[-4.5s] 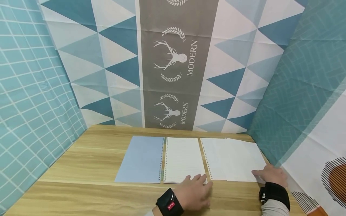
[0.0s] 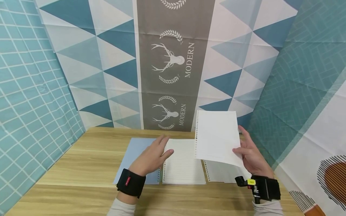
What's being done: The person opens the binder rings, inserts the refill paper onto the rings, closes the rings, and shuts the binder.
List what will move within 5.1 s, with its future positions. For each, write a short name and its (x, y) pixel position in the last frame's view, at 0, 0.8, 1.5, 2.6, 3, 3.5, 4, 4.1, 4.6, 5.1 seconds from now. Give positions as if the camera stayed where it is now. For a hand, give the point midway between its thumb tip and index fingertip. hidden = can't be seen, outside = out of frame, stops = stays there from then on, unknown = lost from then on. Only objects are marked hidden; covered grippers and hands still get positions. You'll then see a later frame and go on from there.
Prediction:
white punched refill sheet: (218, 136) (203, 140) (189, 146) (181, 152) stops
left hand: (168, 144) (164, 143) (171, 144) (180, 157) (180, 158) stops
right hand: (234, 138) (214, 143) (200, 147) (189, 153) stops

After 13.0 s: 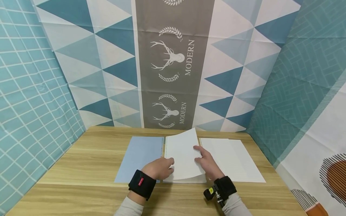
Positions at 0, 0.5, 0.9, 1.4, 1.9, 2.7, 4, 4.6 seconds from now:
left hand: (170, 170) (170, 170) (170, 170) (170, 170) (170, 170) (170, 170) (170, 162) (171, 156)
right hand: (192, 154) (191, 155) (192, 155) (193, 155) (196, 153) (198, 151) (179, 179) (178, 175)

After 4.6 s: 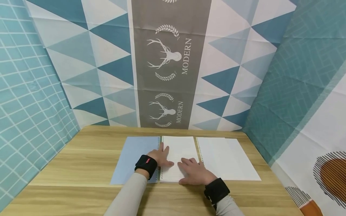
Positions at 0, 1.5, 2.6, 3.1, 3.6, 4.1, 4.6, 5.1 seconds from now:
left hand: (167, 156) (168, 151) (160, 172) (160, 176) (159, 175) (161, 175) (166, 168) (180, 150)
right hand: (175, 175) (175, 175) (174, 175) (174, 175) (174, 175) (175, 176) (182, 165) (193, 143)

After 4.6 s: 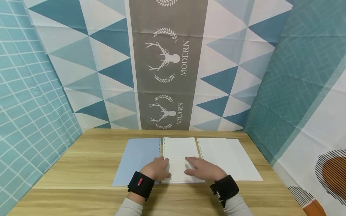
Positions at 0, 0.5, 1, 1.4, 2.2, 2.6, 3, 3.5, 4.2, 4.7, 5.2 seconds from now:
left hand: (167, 169) (179, 151) (186, 154) (193, 160) (207, 178) (212, 188) (214, 200) (214, 208) (215, 210) stops
right hand: (182, 166) (192, 143) (213, 135) (221, 135) (233, 139) (240, 145) (244, 158) (247, 167) stops

